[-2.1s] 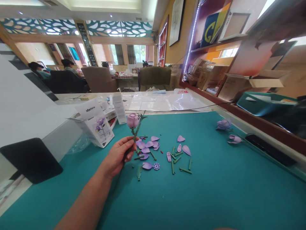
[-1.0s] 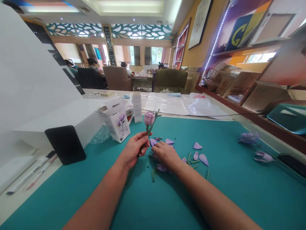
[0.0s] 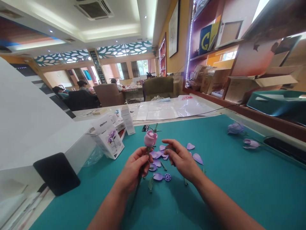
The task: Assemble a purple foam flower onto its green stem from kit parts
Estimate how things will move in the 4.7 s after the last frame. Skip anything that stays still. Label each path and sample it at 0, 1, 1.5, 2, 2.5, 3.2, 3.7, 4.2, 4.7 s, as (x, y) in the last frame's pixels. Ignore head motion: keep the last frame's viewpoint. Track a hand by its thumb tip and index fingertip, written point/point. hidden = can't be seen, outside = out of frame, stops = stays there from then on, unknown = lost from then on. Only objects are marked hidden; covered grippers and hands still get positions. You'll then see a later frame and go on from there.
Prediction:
green stem with purple rosebud: (146, 157) (149, 164) (148, 168) (148, 166) (151, 163) (156, 167) (142, 158) (137, 159) (133, 153)
green leaf piece: (166, 148) hidden hidden hidden hidden hidden hidden (137, 152) (137, 136)
left hand: (151, 154)/(152, 151) (151, 154)/(152, 166) (151, 155)/(152, 172) (148, 153)/(150, 170) (152, 153)/(153, 170) (158, 157)/(157, 172) (142, 147)/(147, 161) (136, 143)/(144, 152) (134, 146)/(139, 148)
right hand: (166, 150)/(162, 144) (166, 154)/(166, 159) (166, 162)/(162, 161) (162, 159)/(160, 158) (162, 157)/(161, 155) (164, 155)/(163, 159) (164, 151)/(161, 151) (151, 188)/(154, 181) (151, 184)/(150, 184)

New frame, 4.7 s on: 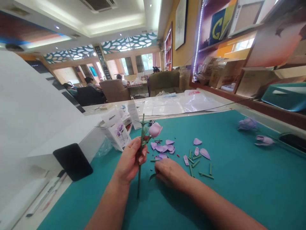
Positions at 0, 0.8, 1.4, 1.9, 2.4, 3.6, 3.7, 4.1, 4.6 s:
green stem with purple rosebud: (142, 144) (153, 147) (153, 149) (153, 149) (151, 149) (153, 153) (153, 152) (150, 147) (156, 156)
green leaf piece: (146, 129) (155, 134) (157, 135) (157, 136) (155, 136) (148, 138) (149, 138) (148, 132) (160, 143)
green leaf piece: (153, 176) (169, 148) (168, 146) (167, 146) (167, 149) hidden hidden hidden hidden
left hand: (143, 137)/(148, 141) (156, 149)/(155, 142) (161, 152)/(156, 144) (159, 151)/(155, 146) (157, 149)/(155, 147) (155, 143)/(154, 152) (156, 143)/(155, 146) (153, 140)/(152, 143) (162, 149)/(159, 157)
right hand: (158, 175)/(157, 175) (171, 149)/(168, 148) (171, 148)/(169, 148) (170, 150)/(168, 149) (169, 150)/(165, 149) (173, 144)/(164, 139) (173, 144)/(164, 139) (177, 140)/(168, 137) (176, 142)/(174, 143)

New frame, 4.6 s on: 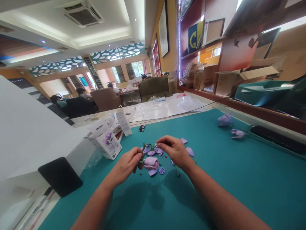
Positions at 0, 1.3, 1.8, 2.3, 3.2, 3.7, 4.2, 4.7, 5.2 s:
green stem with purple rosebud: (139, 160) (132, 169) (131, 171) (132, 172) (128, 171) stops
green leaf piece: (143, 147) (138, 161) hidden hidden hidden hidden hidden hidden hidden
left hand: (144, 152)/(142, 160) (138, 162)/(133, 168) (141, 163)/(145, 164) (140, 166)/(146, 166) (134, 165)/(141, 165) (135, 166)/(143, 165) (135, 163)/(142, 161) (134, 159)/(140, 159) (146, 144)/(148, 144)
right hand: (157, 144)/(156, 145) (150, 164)/(150, 166) (148, 164)/(148, 167) (147, 164)/(147, 165) (167, 146)/(164, 146) (164, 174)/(163, 170) (164, 174)/(160, 171) (164, 173)/(160, 172) (162, 170)/(160, 170)

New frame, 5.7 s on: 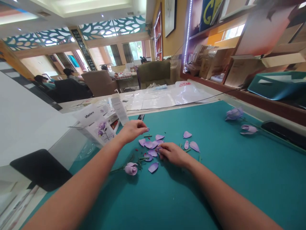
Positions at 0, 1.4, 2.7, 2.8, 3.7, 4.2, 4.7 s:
purple perforated wheel disc: (160, 150) (163, 160) (160, 161) (159, 160) (161, 163) (167, 152) (166, 150)
small purple connector piece: (147, 129) (165, 149) (169, 148) (167, 155) (161, 161) (166, 151) (166, 149)
left hand: (148, 131)/(146, 132) (166, 149)/(166, 150) (157, 146)/(165, 147) (154, 144)/(163, 145) (157, 141)/(167, 143) (164, 145)/(168, 147) (166, 150)/(167, 149)
right hand: (158, 151)/(160, 157) (165, 152)/(163, 149) (169, 146)/(170, 146) (166, 153)/(167, 154) (165, 162)/(163, 164) (168, 153)/(170, 154) (168, 151)/(169, 153)

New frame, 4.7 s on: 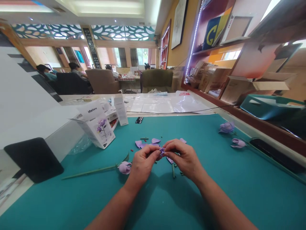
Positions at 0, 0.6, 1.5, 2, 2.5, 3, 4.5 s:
left hand: (162, 152)/(163, 151) (165, 157)/(163, 151) (164, 157)/(164, 154) (162, 157)/(163, 153) (160, 159)/(162, 154) (163, 155)/(161, 151) (140, 144)/(141, 142)
right hand: (164, 153)/(165, 154) (165, 152)/(165, 155) (164, 154)/(166, 157) (165, 154)/(165, 158) (165, 156)/(166, 158) (163, 152)/(159, 149) (162, 152)/(161, 144)

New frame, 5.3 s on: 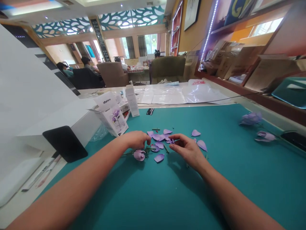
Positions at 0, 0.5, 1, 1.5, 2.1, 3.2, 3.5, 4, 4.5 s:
purple perforated wheel disc: (172, 141) (170, 143) (169, 144) (166, 145) (159, 144) (162, 145) (162, 145) (161, 142) (162, 141)
small purple connector piece: (172, 141) (170, 143) (169, 144) (166, 144) (159, 144) (163, 144) (162, 144) (162, 141) (162, 140)
left hand: (141, 146)/(150, 147) (140, 150)/(150, 150) (144, 154)/(152, 153) (149, 150)/(157, 150) (150, 150)/(155, 149) (155, 156)/(156, 152) (154, 154)/(157, 150) (154, 148)/(156, 148) (154, 145)/(159, 146)
right hand: (169, 145)/(168, 139) (168, 146)/(166, 140) (166, 148)/(165, 142) (164, 149)/(164, 142) (158, 149)/(159, 143) (159, 149)/(161, 144) (159, 149)/(160, 143) (161, 145)/(162, 141) (162, 145)/(162, 141)

